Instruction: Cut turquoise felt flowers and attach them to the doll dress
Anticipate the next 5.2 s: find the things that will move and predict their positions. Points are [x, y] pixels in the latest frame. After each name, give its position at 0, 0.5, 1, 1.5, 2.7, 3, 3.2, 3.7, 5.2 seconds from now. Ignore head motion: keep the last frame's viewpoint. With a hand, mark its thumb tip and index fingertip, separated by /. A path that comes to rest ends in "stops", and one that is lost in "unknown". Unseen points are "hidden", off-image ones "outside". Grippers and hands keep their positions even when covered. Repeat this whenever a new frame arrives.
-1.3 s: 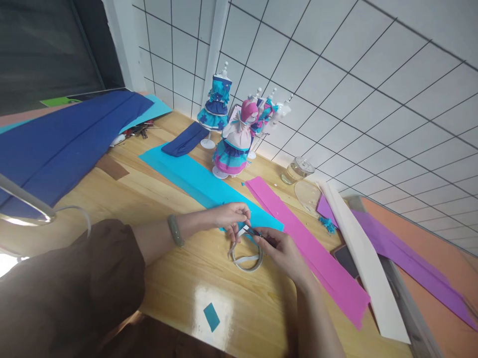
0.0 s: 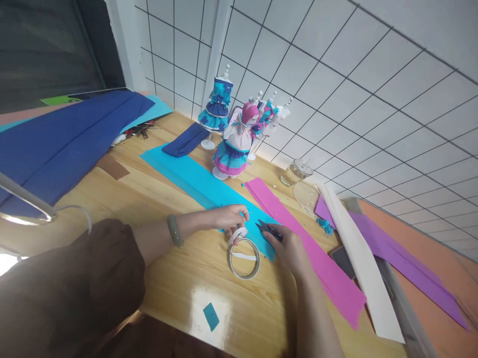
white double-sided tape roll: [243, 259] [248, 263] [246, 270] [244, 276] [240, 275] stops
left hand: [247, 226]/[248, 221] [250, 223]/[252, 220] [249, 225]/[253, 225] [253, 214]/[254, 214] [235, 185]/[241, 177] [226, 178]/[228, 180] [223, 176]/[223, 177] stops
right hand: [266, 232]/[265, 227] [250, 245]/[248, 247] [250, 252]/[246, 256] [243, 256]/[237, 256] [247, 193]/[247, 199] [237, 183]/[235, 186] [229, 182]/[225, 180] [218, 179]/[217, 173] [224, 179]/[223, 177]

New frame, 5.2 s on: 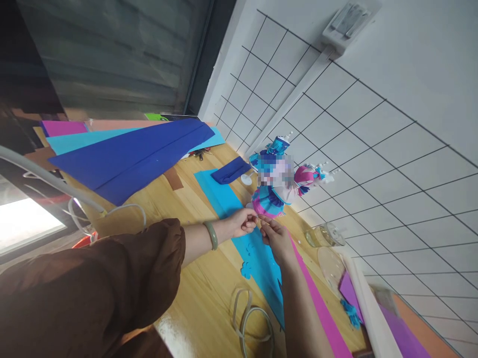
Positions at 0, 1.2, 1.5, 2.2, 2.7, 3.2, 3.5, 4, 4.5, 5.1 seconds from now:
small turquoise felt flower: hidden hidden hidden hidden hidden hidden [251, 242] [251, 244] [260, 218] [260, 215]
right hand: [262, 221]/[258, 216] [265, 222]/[266, 229] [267, 226]/[263, 224] [265, 219]/[260, 216] [268, 219]/[264, 220] [271, 219]/[269, 225] [259, 242]/[260, 242] [256, 245]/[257, 249] [263, 220]/[264, 220] [264, 218]/[264, 219]

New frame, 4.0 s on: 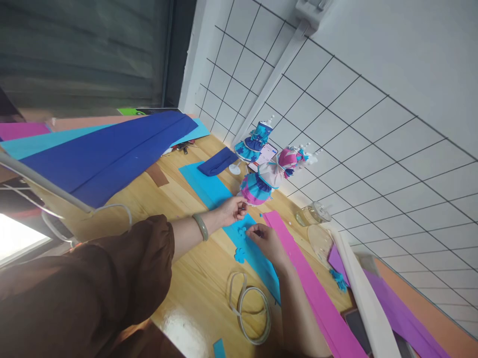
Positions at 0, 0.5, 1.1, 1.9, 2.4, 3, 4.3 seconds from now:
small turquoise felt flower: [243, 231] [249, 205] [249, 202] [253, 196] [253, 196] [253, 196] hidden
left hand: [247, 202]/[246, 204] [248, 201]/[245, 205] [247, 202]/[245, 205] [255, 205]/[249, 204] [255, 207]/[251, 204] [257, 214]/[255, 213] [254, 206]/[250, 204]
right hand: [248, 231]/[248, 235] [252, 206]/[253, 207] [254, 204]/[254, 205] [267, 213]/[267, 214] [271, 225]/[270, 224] [310, 194]/[306, 194] [303, 152]/[302, 154]

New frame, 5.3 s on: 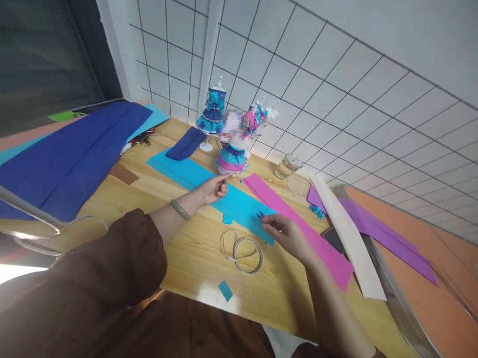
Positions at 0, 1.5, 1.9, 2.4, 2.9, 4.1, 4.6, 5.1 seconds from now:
white double-sided tape roll: [248, 256] [258, 225] [254, 231] stops
left hand: [229, 176]/[226, 182] [248, 223]/[251, 223] [251, 218]/[251, 221] [253, 222]/[253, 221] [255, 219]/[253, 214] [252, 214]/[253, 212] stops
right hand: [264, 225]/[262, 223] [267, 216]/[262, 212] [263, 219]/[256, 215] [254, 220]/[249, 217] [257, 216]/[253, 218] [269, 225]/[269, 225] [269, 227]/[270, 231] [270, 220]/[268, 232]

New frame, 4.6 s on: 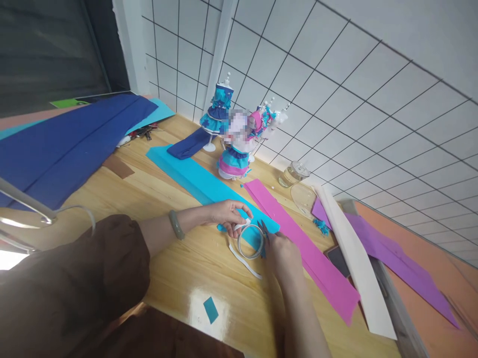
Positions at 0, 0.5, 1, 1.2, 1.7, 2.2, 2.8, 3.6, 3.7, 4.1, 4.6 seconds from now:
left hand: [249, 223]/[252, 219] [249, 224]/[252, 220] [250, 230]/[254, 226] [250, 231]/[254, 226] [249, 231]/[255, 226] [246, 229]/[254, 217] [247, 239]/[256, 208] [240, 232]/[252, 200] [239, 232]/[252, 200] [243, 232]/[251, 200] [255, 232]/[260, 217]
right hand: [267, 238]/[268, 243] [269, 232]/[266, 245] [261, 233]/[261, 249] [261, 232]/[259, 248] [258, 234]/[256, 246] [262, 232]/[262, 246] [263, 230]/[255, 238] [263, 232]/[261, 228] [266, 231]/[264, 227] [267, 231]/[267, 226] [263, 232]/[261, 227]

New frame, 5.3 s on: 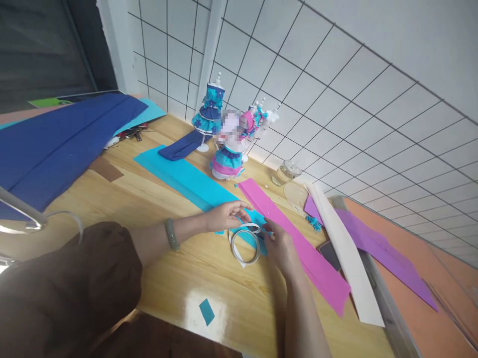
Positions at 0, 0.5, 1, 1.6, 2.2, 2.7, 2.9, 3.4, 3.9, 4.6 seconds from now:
black and yellow thread snips: [267, 233] hidden hidden [257, 239] hidden hidden hidden hidden hidden hidden
left hand: [246, 225]/[254, 211] [243, 231]/[257, 220] [240, 231]/[255, 223] [221, 182]/[220, 180] [219, 180]/[219, 178] [220, 177]/[220, 178] [222, 176]/[224, 177] [223, 177]/[222, 177] stops
right hand: [266, 232]/[263, 218] [255, 225]/[250, 223] [255, 224]/[253, 227] [241, 199]/[237, 200] [223, 180]/[221, 176] [222, 179]/[220, 177] [221, 178]/[220, 179] [222, 178]/[225, 186] [223, 178]/[223, 173] [228, 174]/[228, 170]

